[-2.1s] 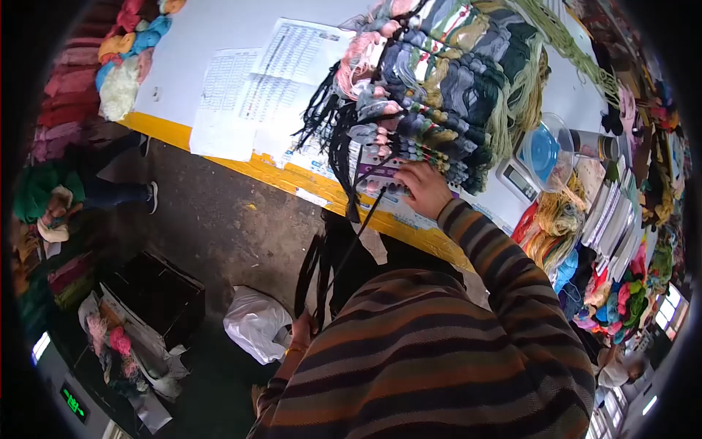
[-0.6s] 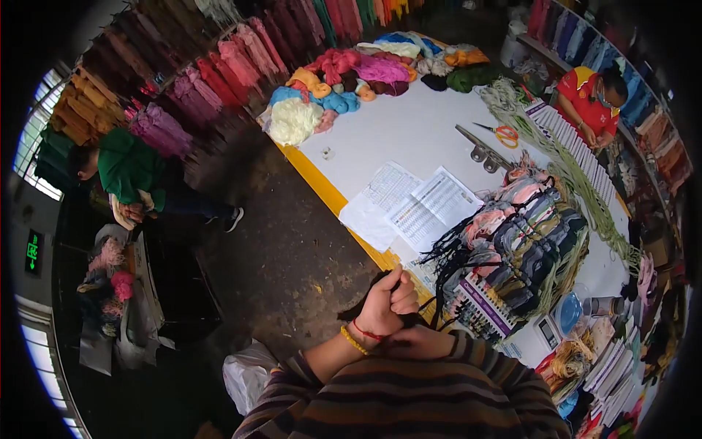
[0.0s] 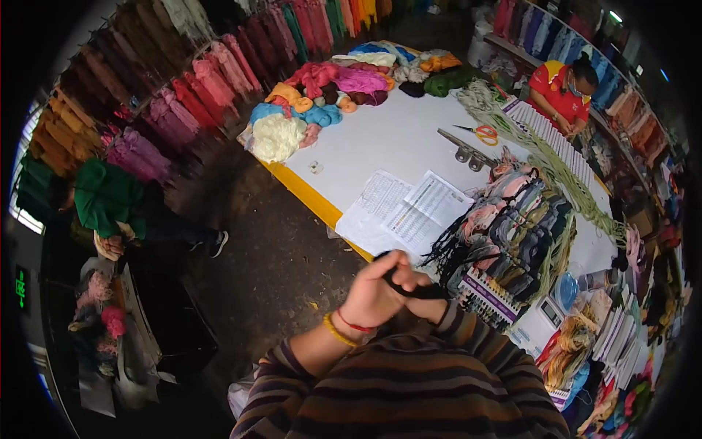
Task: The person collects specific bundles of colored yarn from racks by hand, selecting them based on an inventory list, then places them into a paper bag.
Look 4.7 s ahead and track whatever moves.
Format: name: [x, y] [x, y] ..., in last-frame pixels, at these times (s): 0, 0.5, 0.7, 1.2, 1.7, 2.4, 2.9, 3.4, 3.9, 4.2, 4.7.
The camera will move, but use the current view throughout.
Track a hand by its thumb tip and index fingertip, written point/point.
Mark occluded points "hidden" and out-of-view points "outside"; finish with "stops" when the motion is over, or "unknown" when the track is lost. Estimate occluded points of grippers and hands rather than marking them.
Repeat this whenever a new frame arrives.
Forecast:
black yarn skein: [411, 289] [405, 291] [409, 299] [429, 333] [499, 350] hidden [615, 400] [603, 401] [603, 401] [603, 401] hidden
dark slate-blue yarn skein: hidden hidden hidden hidden [589, 400] [589, 400] [589, 400] [589, 400] [589, 400] [594, 400] [607, 390]
left hand: [395, 253]/[404, 262] [395, 274]/[413, 252] [394, 266]/[427, 266] [436, 303]/[436, 333] [520, 318]/[511, 339] [520, 364]/[516, 367] [498, 362]/[492, 367] [509, 368]/[501, 370] [514, 370]/[507, 372] stops
right hand: [391, 289]/[389, 282] [426, 293]/[427, 292] [430, 287]/[434, 295] [447, 324]/[434, 321] [504, 370]/[494, 374] unknown

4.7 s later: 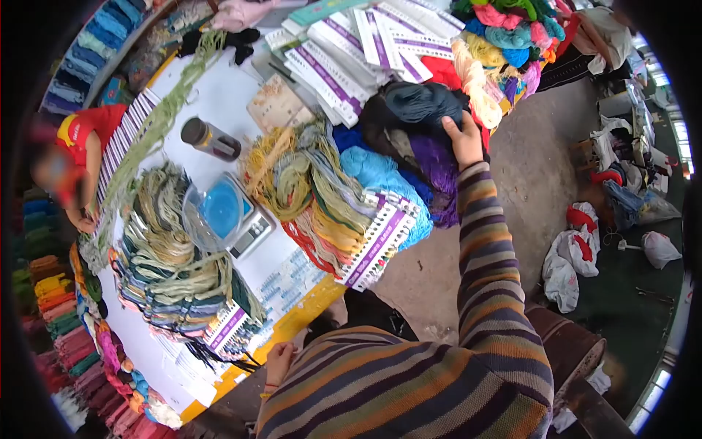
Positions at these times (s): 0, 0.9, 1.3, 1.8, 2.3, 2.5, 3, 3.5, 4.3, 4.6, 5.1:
dark slate-blue yarn skein: [423, 104] [80, 305] [155, 420] [156, 413] [293, 283] [391, 124] [480, 87] [395, 115] hidden hidden hidden
left hand: [290, 344]/[292, 345] [183, 376]/[190, 372] [147, 429]/[136, 416] [158, 414]/[152, 407] [235, 371]/[238, 359] [257, 344]/[261, 334] [302, 325]/[303, 320] [314, 344]/[317, 342] [235, 350]/[241, 345] [235, 352]/[243, 345] [189, 352]/[190, 344]
right hand: [444, 118]/[447, 112] [64, 274]/[61, 296] [146, 412]/[151, 418] [163, 423]/[165, 416] [313, 331]/[285, 283] [411, 142]/[389, 118] [481, 109]/[495, 89] [404, 139]/[398, 115] [186, 336]/[172, 332] [224, 360]/[217, 355] [166, 332]/[155, 324]

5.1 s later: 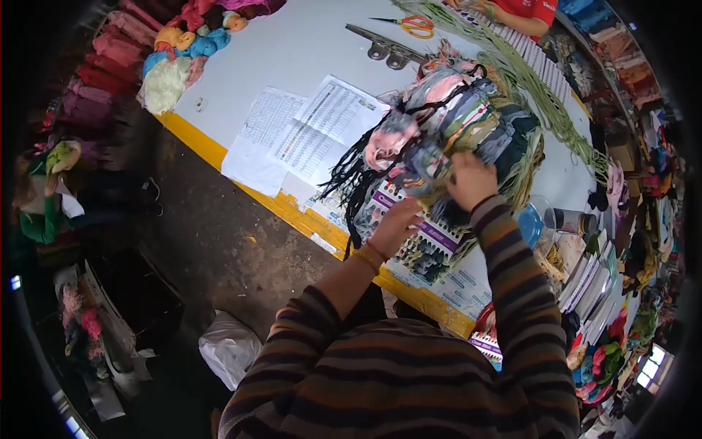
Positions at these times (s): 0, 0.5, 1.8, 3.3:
large stack of cards with green, grey and pink threads: [444, 165] [442, 171] [447, 177] [446, 180]
left hand: [410, 207]/[416, 205] [394, 229]/[393, 231] [367, 272]/[375, 273] [406, 262]/[405, 263]
right hand: [449, 181]/[458, 162] [480, 131]/[499, 106] [495, 101]/[499, 100] [436, 181]/[439, 170]

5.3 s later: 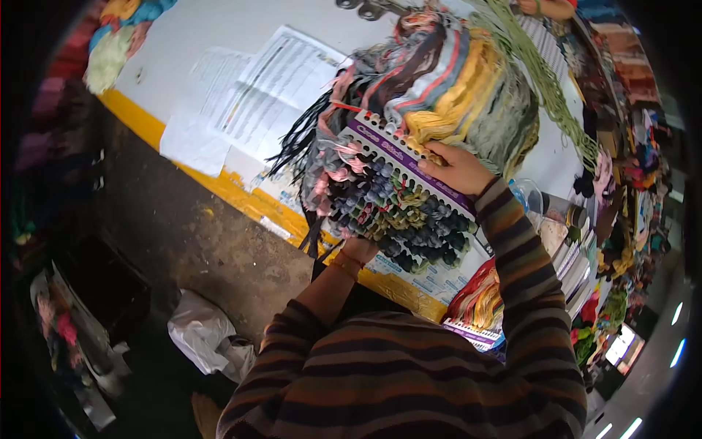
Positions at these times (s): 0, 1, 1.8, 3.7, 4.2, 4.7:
large stack of cards with green, grey and pink threads: [417, 154] hidden hidden hidden [50, 359] hidden

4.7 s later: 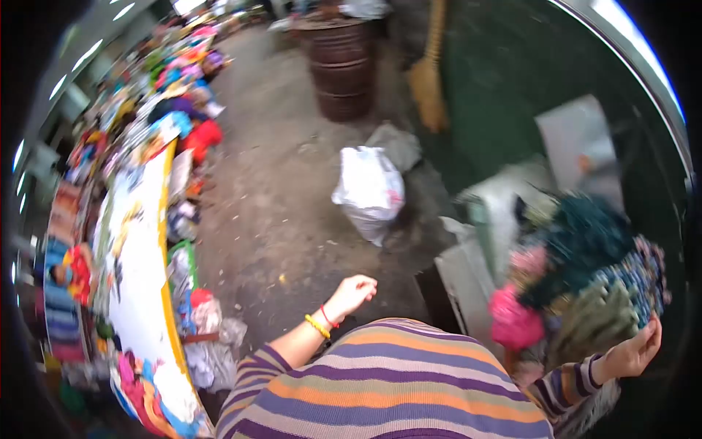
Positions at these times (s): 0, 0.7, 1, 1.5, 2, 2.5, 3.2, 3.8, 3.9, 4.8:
small bunch of cards with yellow, red and olive threads: [155, 144] [155, 144] [155, 144] [155, 144] [157, 143] [151, 139] [121, 128] [116, 96] [119, 99] [173, 117]
left hand: [375, 285]/[378, 284] [200, 235]/[202, 233] [162, 208]/[164, 209] [146, 189]/[149, 191] [150, 175]/[152, 178] [148, 160]/[150, 164] [145, 177]/[147, 181] [141, 188]/[144, 190] [141, 183]/[143, 185] [183, 140]/[195, 120]
right hand: [651, 322]/[654, 315] [215, 142]/[216, 138] [159, 136]/[162, 136] [165, 136]/[167, 139] [173, 132]/[180, 129] [159, 131]/[163, 132] [114, 109]/[113, 106] [107, 71]/[114, 61] [120, 70]/[122, 66] [173, 110]/[175, 107]

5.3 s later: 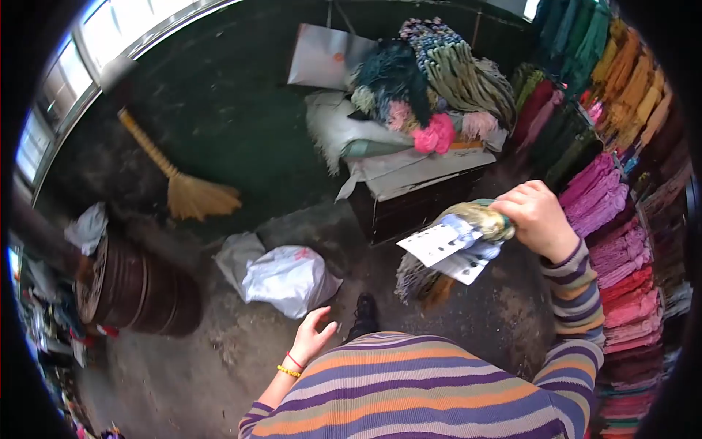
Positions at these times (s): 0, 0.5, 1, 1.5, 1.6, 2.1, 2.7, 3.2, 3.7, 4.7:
small bunch of cards with yellow, red and olive threads: [450, 250] [523, 106] [486, 39] [476, 65] [477, 61] [486, 78] hidden hidden hidden hidden
left hand: [335, 326]/[328, 309] [358, 187]/[355, 184] [399, 165]/[394, 168] [418, 158]/[412, 161] [418, 156]/[412, 159] [398, 246]/[387, 249] [386, 417]/[384, 417] outside outside outside
right hand: [510, 217]/[500, 209] [566, 70]/[559, 60] [508, 5]/outside [478, 53]/[472, 43] [482, 50]/[477, 40] [420, 77]/[413, 71] [259, 423]/[248, 428] outside outside unknown

